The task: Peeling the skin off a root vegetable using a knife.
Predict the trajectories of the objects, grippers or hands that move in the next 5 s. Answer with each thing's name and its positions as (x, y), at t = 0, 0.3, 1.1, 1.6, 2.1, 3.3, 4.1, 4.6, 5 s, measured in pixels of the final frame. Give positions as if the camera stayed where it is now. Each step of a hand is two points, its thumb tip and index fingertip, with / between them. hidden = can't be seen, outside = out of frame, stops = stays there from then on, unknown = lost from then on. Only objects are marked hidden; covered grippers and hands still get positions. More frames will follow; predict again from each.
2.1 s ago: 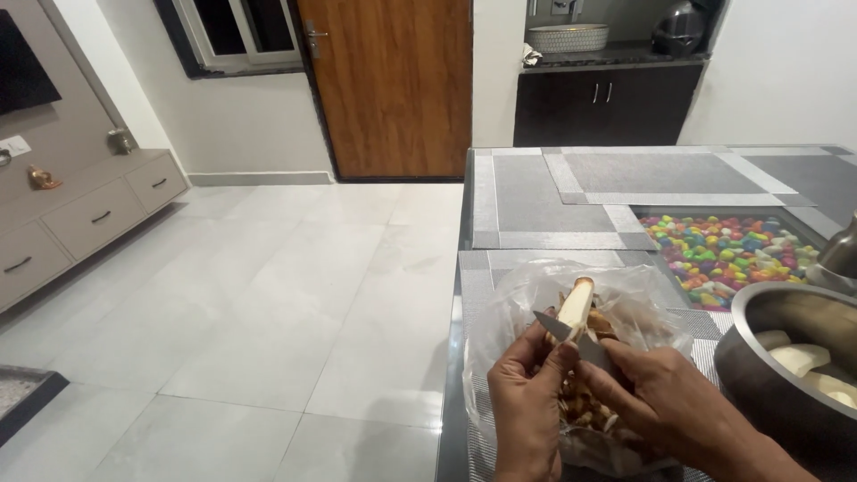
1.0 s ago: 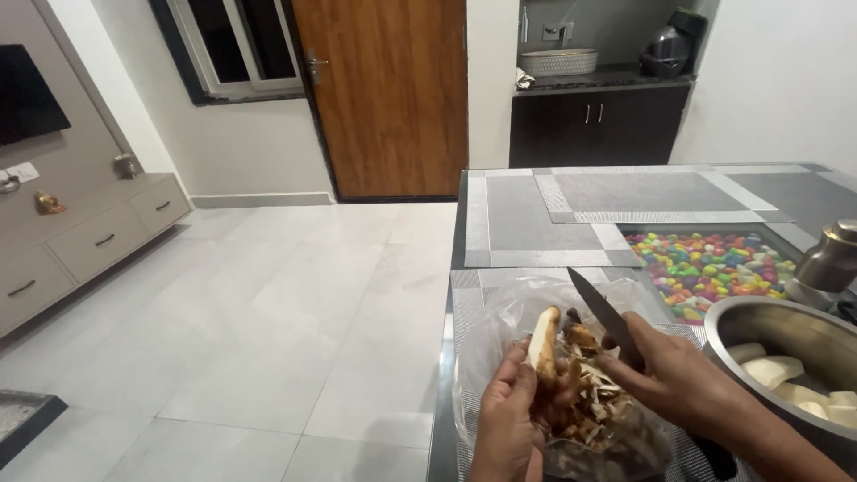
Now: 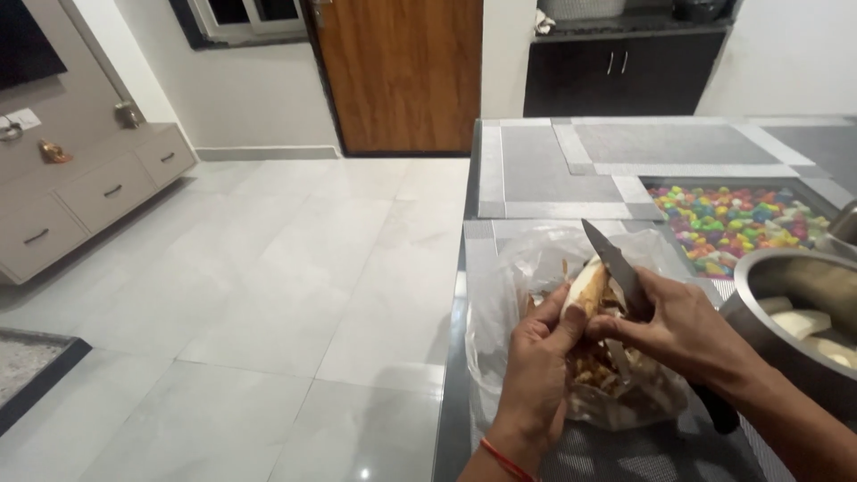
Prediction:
black-handled kitchen knife: (625, 278) (624, 282) (617, 301) (573, 313) (638, 332) (633, 268) (609, 291) (589, 317) (604, 339)
white root vegetable with brown skin: (584, 293) (584, 293) (595, 287) (595, 282) (594, 284) (592, 296) (594, 295) (586, 285) (566, 285)
left hand: (574, 301)/(587, 276) (576, 299)/(587, 276) (591, 307)/(590, 277) (593, 311)/(593, 282) (579, 298)/(582, 270) (564, 287)/(593, 268) (562, 292)/(590, 274) (551, 286)/(575, 267) (546, 284)/(556, 264)
right hand: (587, 328)/(624, 308) (598, 324)/(611, 292) (606, 321)/(620, 331) (600, 333)/(587, 337) (643, 308)/(647, 356) (595, 337)/(634, 289) (586, 338)/(602, 307) (584, 334)/(600, 363) (618, 318)/(620, 362)

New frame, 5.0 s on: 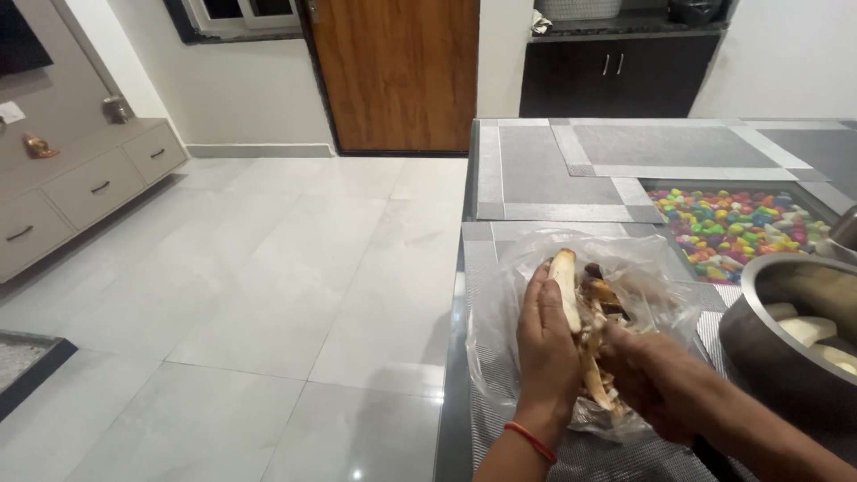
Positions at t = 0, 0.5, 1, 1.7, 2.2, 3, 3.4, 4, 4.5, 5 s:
black-handled kitchen knife: (603, 343) (622, 291) (618, 281) (595, 318) (603, 292) (595, 300) (582, 328) (582, 323) (598, 326) (597, 320)
white root vegetable with brown skin: (565, 288) (571, 301) (580, 306) (586, 300) (586, 311) (589, 310) (596, 300) (596, 289) (606, 284) (571, 278)
left hand: (545, 287)/(554, 266) (556, 291)/(570, 277) (563, 292)/(578, 269) (570, 285)/(592, 263) (573, 293)/(595, 267) (578, 293)/(599, 263) (572, 291)/(595, 264) (577, 275)/(597, 261) (588, 271)/(615, 262) (577, 271)/(591, 269)
right hand: (617, 322)/(618, 367) (601, 331)/(618, 317) (584, 355)/(625, 302) (586, 359)/(596, 347) (582, 347)/(602, 302) (586, 354)/(599, 319) (586, 357)/(600, 361) (597, 343)/(592, 344) (615, 352)/(636, 339) (619, 345)/(637, 331)

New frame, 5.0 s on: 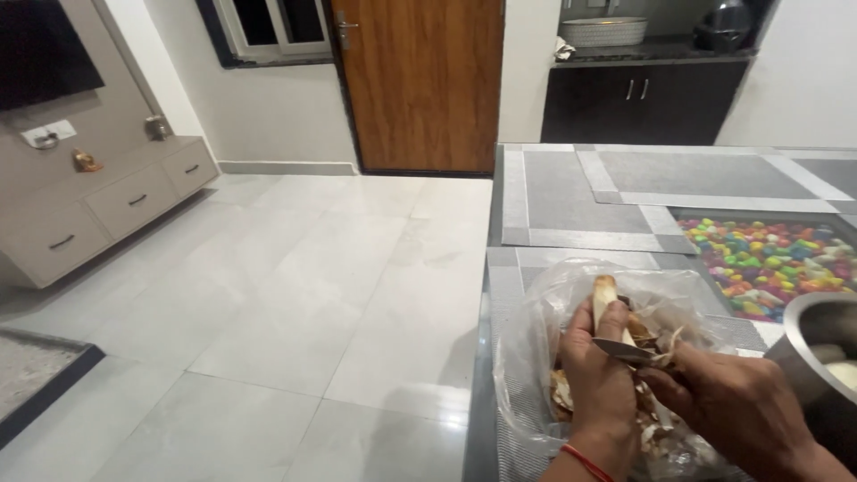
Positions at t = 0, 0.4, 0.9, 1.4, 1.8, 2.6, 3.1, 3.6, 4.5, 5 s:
black-handled kitchen knife: (632, 353) (692, 355) (665, 323) (649, 319) (658, 323) (656, 327) (647, 351) (607, 366) (642, 340) (638, 357)
white root vegetable with brown skin: (607, 309) (607, 321) (599, 326) (599, 325) (615, 340) (632, 355) (629, 350) (624, 337) (605, 341) (609, 337)
left hand: (613, 302)/(627, 301) (595, 302)/(591, 279) (583, 305)/(594, 287) (582, 304)/(597, 284) (596, 317)/(619, 289) (625, 329)/(655, 310) (620, 326)/(643, 314) (607, 327)/(625, 301) (586, 317)/(610, 298) (588, 312)/(622, 296)
right hand: (655, 380)/(674, 367) (706, 310)/(706, 380) (659, 349)/(694, 352) (667, 336)/(692, 348) (637, 383)/(682, 356) (636, 394)/(662, 355) (632, 397)/(643, 387) (631, 398)/(633, 400) (672, 338)/(684, 392) (621, 408)/(649, 381)

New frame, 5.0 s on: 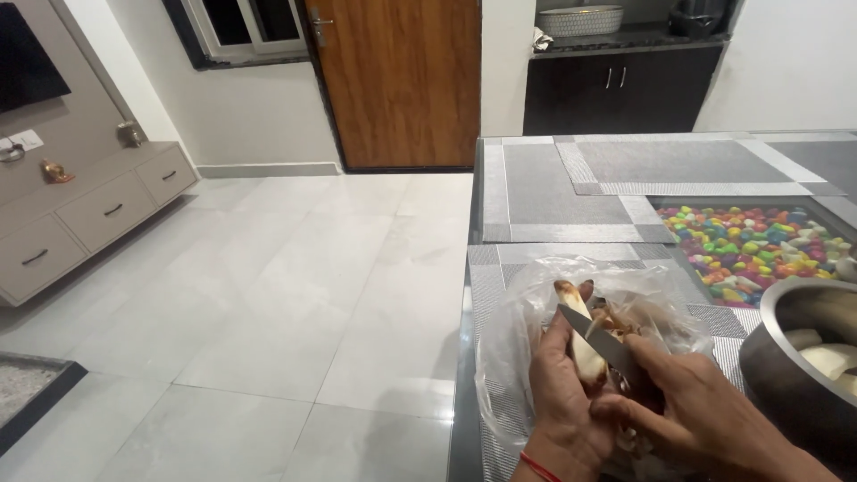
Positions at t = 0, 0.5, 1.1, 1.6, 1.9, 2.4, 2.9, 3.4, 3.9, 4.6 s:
black-handled kitchen knife: (612, 349) (599, 364) (637, 312) (611, 314) (602, 328) (641, 339) (625, 323) (623, 341) (615, 318) (636, 313)
white root vegetable with brown skin: (581, 332) (586, 327) (584, 326) (598, 344) (600, 343) (589, 332) (586, 331) (575, 328) (571, 344) (564, 335)
left hand: (559, 307)/(592, 289) (563, 308)/(589, 299) (561, 307)/(572, 276) (581, 322)/(597, 282) (585, 320)/(601, 286) (568, 316)/(569, 286) (583, 320)/(564, 289) (586, 320)/(546, 295) (567, 331)/(519, 324) (562, 320)/(515, 314)
right hand: (597, 402)/(624, 372) (610, 392)/(619, 377) (635, 341)/(658, 337) (599, 401)/(631, 343) (593, 401)/(623, 354) (649, 342)/(666, 406) (612, 365)/(633, 342) (629, 367)/(638, 350) (635, 355)/(627, 323) (617, 338)/(643, 344)

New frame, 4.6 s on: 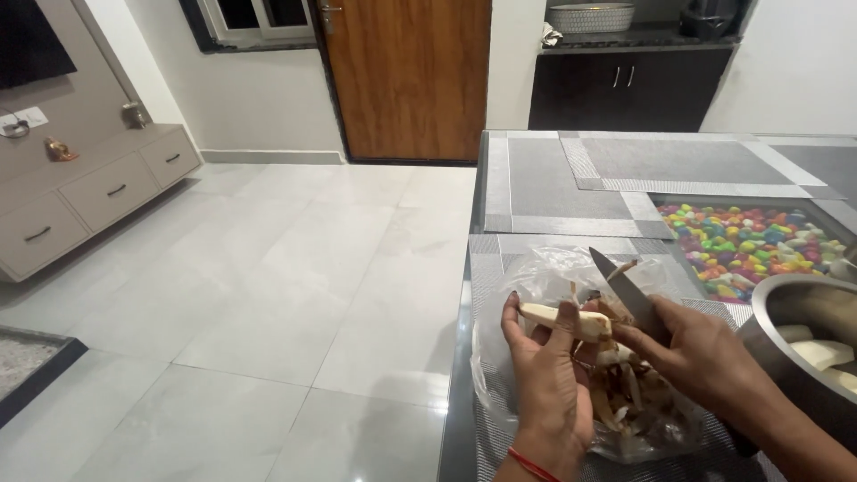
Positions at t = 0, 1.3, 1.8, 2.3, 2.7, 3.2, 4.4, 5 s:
black-handled kitchen knife: (636, 303) (625, 330) (623, 318) (640, 313) (649, 305) (634, 315) (620, 302) (620, 315)
white root vegetable with brown skin: (565, 320) (574, 318) (582, 325) (577, 325) (583, 324) (580, 324) (575, 327) (592, 358)
left hand: (564, 304)/(517, 299) (585, 310)/(543, 284) (586, 312)/(527, 293) (569, 304)/(533, 304) (570, 308)/(537, 304) (574, 300)/(542, 308) (545, 312)/(563, 319) (621, 379)/(579, 311)
right hand: (617, 326)/(641, 334) (617, 353)/(618, 340) (608, 353)/(620, 306) (638, 352)/(658, 348) (645, 319)/(672, 341) (610, 346)/(618, 305) (642, 306)/(642, 332) (643, 332)/(642, 320)

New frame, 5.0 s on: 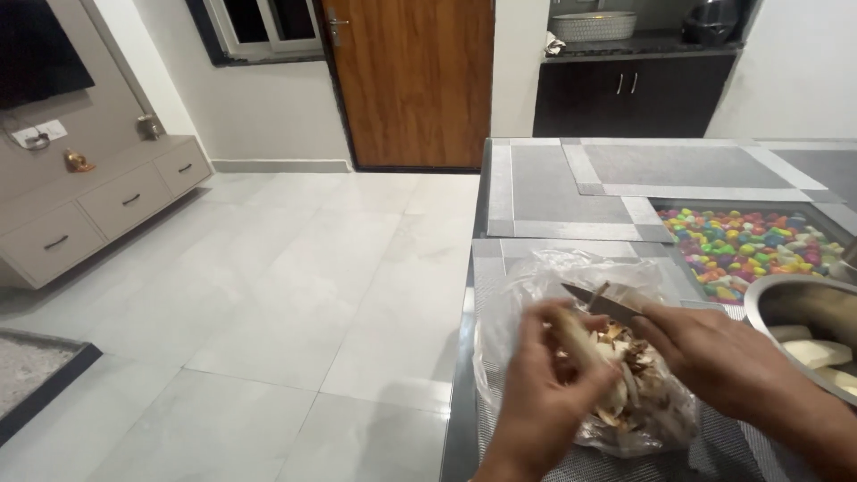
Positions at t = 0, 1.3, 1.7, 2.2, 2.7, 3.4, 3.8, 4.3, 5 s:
black-handled kitchen knife: (616, 311) (617, 270) (624, 273) (625, 262) (631, 308) (596, 310) (609, 335) (644, 324) (595, 285)
white root vegetable with brown skin: (584, 348) (597, 358) (600, 360) (590, 363) (576, 350) (588, 339) (578, 352) (556, 342) (653, 303)
left hand: (611, 367)/(573, 304) (619, 404)/(597, 306) (616, 400)/(599, 318) (602, 396)/(587, 315) (584, 360)/(594, 317) (592, 342)/(593, 339) (587, 345)/(587, 351) (503, 298)/(564, 324) (614, 284)/(678, 288)
right hand: (638, 326)/(638, 315) (613, 300)/(613, 304) (624, 293)/(632, 316) (655, 281)/(643, 290) (625, 338)/(645, 340) (613, 354)/(605, 360) (610, 362)/(607, 397) (649, 292)/(650, 360) (650, 350)/(630, 351)

